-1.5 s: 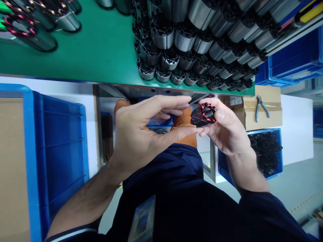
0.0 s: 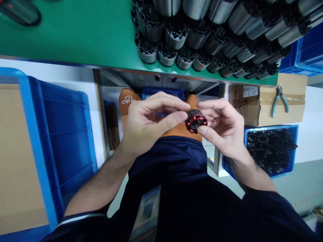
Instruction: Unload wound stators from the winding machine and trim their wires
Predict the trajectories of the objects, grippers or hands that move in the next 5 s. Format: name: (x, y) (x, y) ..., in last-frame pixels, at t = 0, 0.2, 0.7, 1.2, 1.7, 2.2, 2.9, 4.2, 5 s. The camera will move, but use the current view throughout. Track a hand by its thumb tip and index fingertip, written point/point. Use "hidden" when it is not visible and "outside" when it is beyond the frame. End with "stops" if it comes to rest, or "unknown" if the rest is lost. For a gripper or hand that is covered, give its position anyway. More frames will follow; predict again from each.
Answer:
stator with red windings: (195, 121) (194, 121) (194, 114) (192, 121) (190, 121) (184, 121) (182, 118) (189, 130) (196, 146)
left hand: (193, 114)/(187, 113) (195, 116)/(186, 119) (209, 149)/(196, 98) (203, 137)/(208, 83) (201, 130)/(194, 83) (199, 120)/(193, 113) (215, 122)/(194, 109) (195, 139)/(188, 120) (199, 144)/(205, 137)
right hand: (194, 140)/(197, 106) (191, 138)/(196, 108) (192, 123)/(201, 90) (191, 129)/(193, 97) (199, 126)/(207, 102) (232, 99)/(234, 99) (199, 122)/(199, 111) (197, 128)/(198, 131) (202, 152)/(209, 150)

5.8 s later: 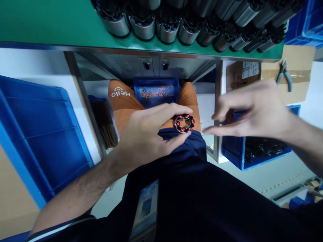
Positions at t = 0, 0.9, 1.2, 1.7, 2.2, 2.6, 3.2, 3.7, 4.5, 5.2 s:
stator with red windings: (183, 123) (193, 130) (182, 123) (75, 55) outside outside stops
stator with red windings: outside outside outside outside outside outside (158, 82) (178, 84) (184, 75) (178, 99)
left hand: (186, 129)/(195, 121) (191, 131)/(202, 136) (181, 125)/(193, 122) (96, 63)/(85, 65) outside outside unknown
right hand: (207, 135)/(223, 126) (200, 138)/(207, 138) (215, 138)/(216, 127) (214, 122)/(211, 123) (185, 131)/(186, 134) (171, 133)/(174, 136) unknown

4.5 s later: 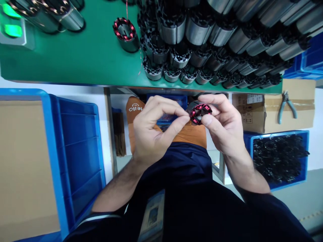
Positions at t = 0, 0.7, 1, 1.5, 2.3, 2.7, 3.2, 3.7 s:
stator with red windings: (199, 112) (193, 127) (203, 122) (194, 131) (187, 135) (180, 126) (178, 128) (181, 132)
left hand: (190, 116)/(187, 120) (189, 119)/(185, 124) (176, 114)/(170, 114) (202, 142)/(204, 116) (195, 134)/(198, 126) (191, 124)/(190, 116) (194, 126)/(186, 118) (189, 127)/(189, 121)
right hand: (198, 117)/(195, 99) (192, 130)/(189, 113) (203, 124)/(197, 103) (194, 140)/(192, 104) (212, 118)/(212, 122) (191, 135)/(194, 126) (192, 127)/(188, 116) (185, 128)/(185, 125)

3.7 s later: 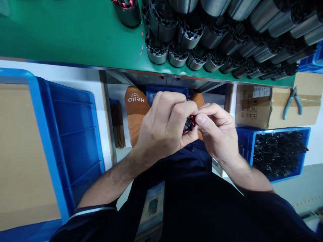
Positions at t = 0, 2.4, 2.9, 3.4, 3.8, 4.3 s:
stator with red windings: (188, 124) (203, 137) (209, 145) (210, 147) (204, 141) (172, 122)
left hand: (197, 119)/(197, 111) (206, 142)/(211, 131) (203, 144)/(214, 143) (213, 143)/(211, 134) (200, 144)/(212, 147) (182, 125)/(175, 126)
right hand: (194, 118)/(191, 116) (221, 147)/(242, 149) (214, 155)/(227, 153) (216, 155)/(215, 153) (236, 151)/(234, 147) (238, 130)/(252, 136)

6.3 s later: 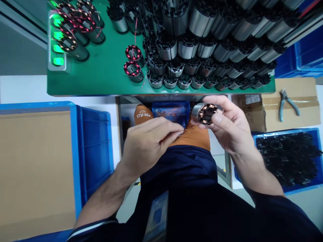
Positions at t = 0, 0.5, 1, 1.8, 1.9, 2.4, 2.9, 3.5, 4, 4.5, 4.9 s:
stator with copper windings: (205, 114) (197, 114) (186, 124) (178, 124) (176, 124) (160, 124) (166, 123) (172, 126) (169, 133) (180, 142) (187, 139)
left hand: (180, 130)/(182, 133) (193, 121)/(190, 122) (194, 123)/(192, 121) (202, 136)/(195, 110) (200, 136)/(194, 111) (187, 124)/(185, 118) (194, 126)/(186, 116) (190, 124)/(186, 117) (181, 122)/(185, 131) (193, 145)/(196, 142) (193, 144)/(200, 147)
right hand: (209, 116)/(203, 100) (200, 124)/(202, 103) (195, 132)/(195, 111) (191, 137)/(192, 103) (188, 139)/(189, 106) (204, 116)/(208, 112) (190, 126)/(196, 124) (183, 122)/(182, 119) (189, 137)/(191, 136) unknown

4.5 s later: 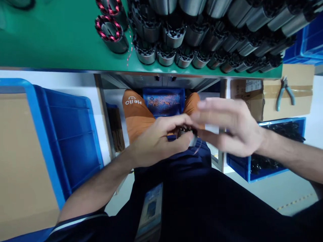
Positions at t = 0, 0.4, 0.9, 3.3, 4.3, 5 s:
stator with copper windings: (187, 135) (195, 129) (192, 129) outside (79, 1) (79, 1)
stator with copper windings: outside outside outside outside (122, 70) (194, 108)
left hand: (196, 137)/(199, 133) (197, 137)/(206, 140) (194, 134)/(202, 132) (71, 11)/(73, 15) unknown

